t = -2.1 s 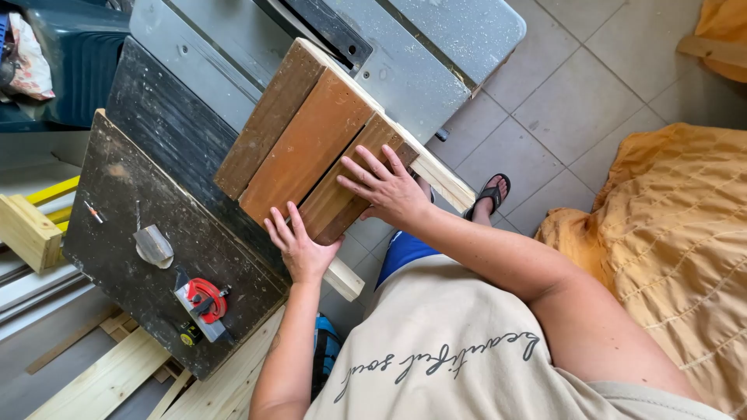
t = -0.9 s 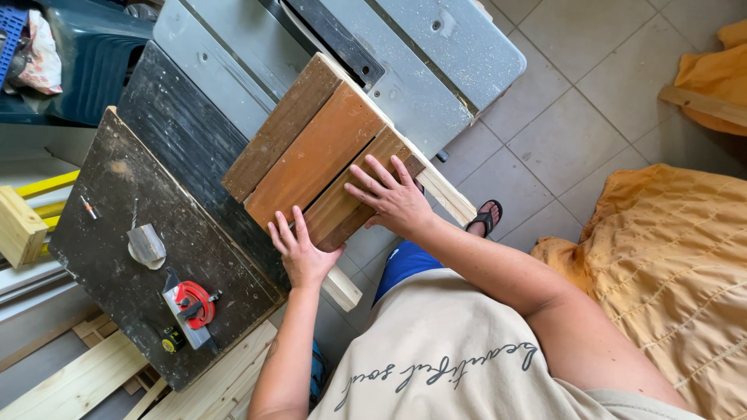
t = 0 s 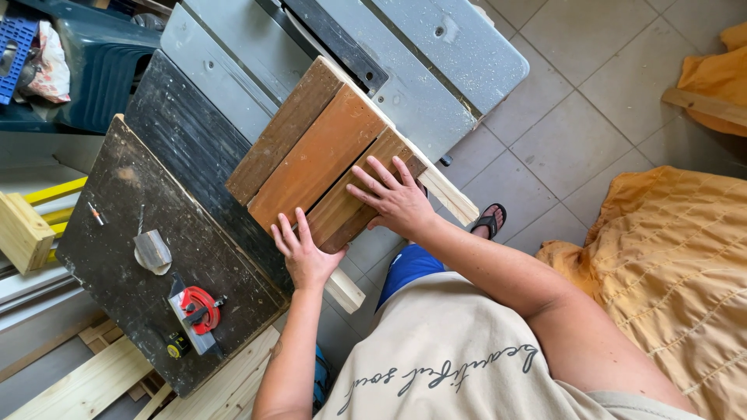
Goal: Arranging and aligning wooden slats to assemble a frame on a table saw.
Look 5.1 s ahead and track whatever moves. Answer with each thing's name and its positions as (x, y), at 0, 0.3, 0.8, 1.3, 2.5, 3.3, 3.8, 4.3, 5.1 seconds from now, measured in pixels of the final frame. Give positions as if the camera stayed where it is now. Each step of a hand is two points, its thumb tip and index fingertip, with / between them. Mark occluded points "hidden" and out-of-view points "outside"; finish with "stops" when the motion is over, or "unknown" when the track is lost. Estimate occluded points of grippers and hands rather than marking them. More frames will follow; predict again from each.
wooden frame with three brown slats: (323, 168) (322, 166) (318, 161) (314, 158) (302, 146) (295, 137) (290, 133) (285, 127) (275, 115)
left hand: (345, 248)/(299, 210) (345, 247)/(297, 208) (342, 243)/(293, 205) (337, 239)/(289, 200) (326, 230)/(276, 189) (319, 222)/(269, 182) (315, 218)/(264, 176) (311, 213)/(259, 172) (302, 203)/(249, 162)
right hand: (371, 231)/(345, 187) (369, 229)/(344, 185) (365, 225)/(340, 181) (362, 221)/(336, 177) (350, 211)/(323, 166) (342, 205)/(315, 158) (336, 200)/(311, 153) (332, 195)/(306, 148) (322, 186)/(295, 136)

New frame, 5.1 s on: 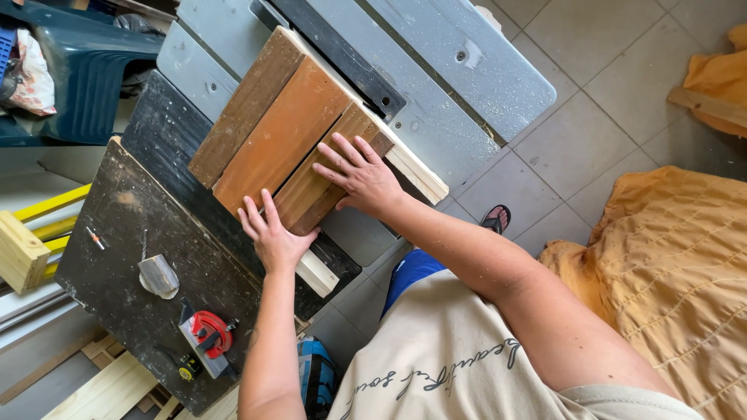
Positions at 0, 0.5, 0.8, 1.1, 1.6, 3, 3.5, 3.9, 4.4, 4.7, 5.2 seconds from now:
wooden frame with three brown slats: (288, 141) (280, 132) (274, 140) (275, 188) (279, 209) (303, 181) (309, 161) (308, 160) (303, 156) (300, 154) (291, 146)
left hand: (318, 228)/(263, 191) (310, 220)/(255, 183) (304, 227)/(249, 193) (301, 265)/(252, 234) (308, 280)/(257, 254) (330, 260)/(278, 230) (333, 248)/(283, 213) (333, 246)/(282, 209) (328, 242)/(277, 205) (324, 240)/(274, 201) (315, 235)/(266, 194)
right hand: (339, 212)/(311, 164) (331, 203)/(302, 155) (323, 212)/(294, 166) (319, 260)/(295, 214) (327, 210)/(332, 164) (378, 260)/(354, 228) (356, 228)/(333, 200) (353, 224)/(330, 197) (349, 221)/(325, 193) (346, 218)/(322, 190) (338, 210)/(313, 181)

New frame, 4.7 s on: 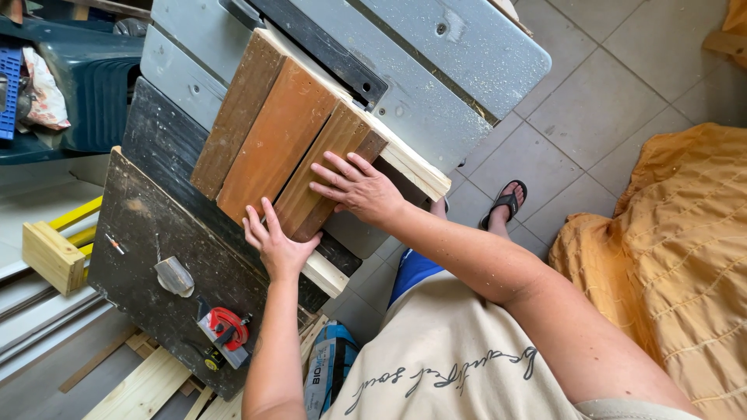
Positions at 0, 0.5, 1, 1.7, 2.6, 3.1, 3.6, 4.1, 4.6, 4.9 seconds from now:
wooden frame with three brown slats: (284, 148) (274, 141) (269, 135) (265, 130) (261, 127) (259, 124) (256, 121) (255, 120) (252, 117) (250, 116)
left hand: (319, 233)/(263, 199) (310, 229)/(255, 192) (306, 223)/(250, 187) (303, 219)/(245, 183) (301, 217)/(242, 181) (298, 216)/(240, 178) (295, 214)/(237, 176) (293, 211)/(234, 174) stops
right hand: (338, 211)/(308, 184) (329, 203)/(298, 176) (325, 200)/(295, 172) (322, 195)/(289, 167) (318, 193)/(285, 165) (315, 191)/(282, 163) (314, 188)/(279, 160) (311, 186)/(278, 159) stops

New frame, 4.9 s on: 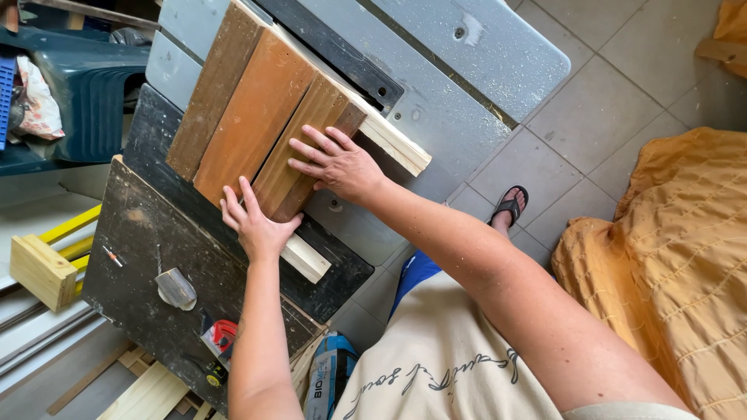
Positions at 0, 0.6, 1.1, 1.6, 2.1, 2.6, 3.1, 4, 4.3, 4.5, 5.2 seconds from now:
wooden frame with three brown slats: (261, 121) (258, 119) (256, 117) (251, 113) (246, 110) (243, 108) (241, 108) (240, 108) (240, 109) (242, 124) (259, 184)
left hand: (299, 216)/(240, 177) (295, 214)/(237, 175) (295, 211)/(234, 172) (291, 208)/(230, 170) (285, 206)/(225, 167) (285, 201)/(222, 166) (284, 200)/(221, 164) (283, 204)/(221, 166) (283, 205)/(221, 167) (284, 218)/(223, 183) (296, 262)/(241, 237)
right hand: (318, 190)/(286, 161) (315, 186)/(283, 159) (312, 185)/(281, 157) (307, 181)/(276, 153) (302, 178)/(272, 150) (296, 184)/(265, 147) (296, 179)/(263, 148) (296, 181)/(263, 151) (296, 184)/(265, 151) (297, 199)/(266, 167) (330, 227)/(318, 194)

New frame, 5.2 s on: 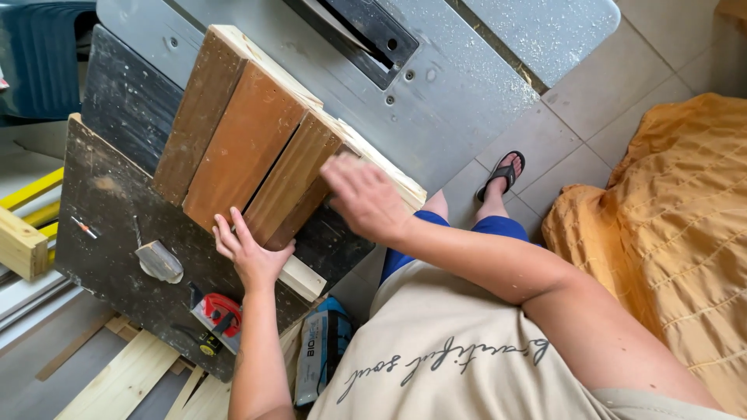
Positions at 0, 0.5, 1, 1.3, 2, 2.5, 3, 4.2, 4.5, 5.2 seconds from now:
wooden frame with three brown slats: (250, 152) (251, 152) (253, 153) (252, 129) (237, 106) (227, 83) (222, 69) (195, 54) (191, 51) (178, 43)
left hand: (294, 236)/(233, 211) (298, 237)/(235, 210) (297, 235)/(235, 209) (300, 217)/(236, 191) (294, 191)/(224, 161) (284, 177)/(214, 141) (278, 173)/(206, 135) (262, 159)/(184, 119) (257, 155)/(179, 114) (246, 148)/(166, 105)
right hand: (333, 202)/(321, 166) (381, 196)/(374, 154) (407, 216)/(408, 183) (352, 219)/(333, 183) (303, 184)/(261, 139) (292, 165)/(251, 118) (286, 161)/(243, 112) (266, 146)/(223, 97) (262, 141)/(219, 92) (249, 133)/(205, 82)

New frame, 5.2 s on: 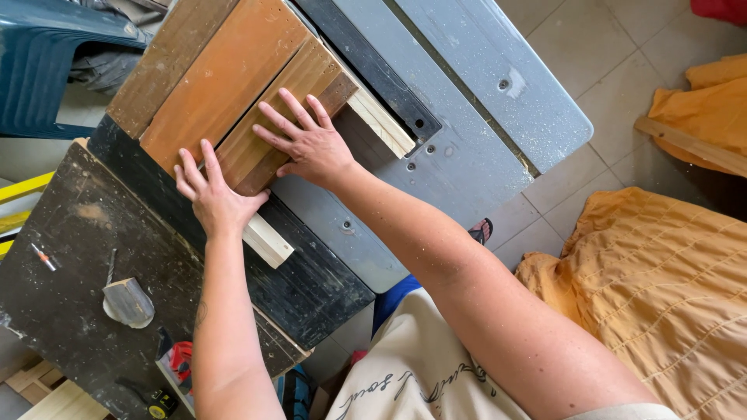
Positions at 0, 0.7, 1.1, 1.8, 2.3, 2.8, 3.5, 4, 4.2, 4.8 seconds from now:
wooden frame with three brown slats: (230, 91) (220, 81) (215, 76) (204, 67) (196, 64) (182, 57) (227, 171) (241, 195) (245, 189) (277, 173)
left hand: (266, 190)/(203, 142) (257, 181)/(192, 131) (256, 176)/(189, 130) (246, 169)/(178, 121) (241, 165)/(172, 115) (232, 157)/(159, 106) (248, 259)/(195, 222) (266, 273)/(196, 245) (272, 271)/(202, 248) (321, 241)/(277, 205)
right hand: (277, 177)/(249, 127) (270, 168)/(239, 117) (263, 167)/(238, 113) (254, 158)/(228, 103) (248, 152)/(221, 97) (237, 145)/(211, 88) (281, 268)/(250, 226) (384, 262)/(385, 230) (392, 258)/(394, 231) (390, 284)/(387, 274)

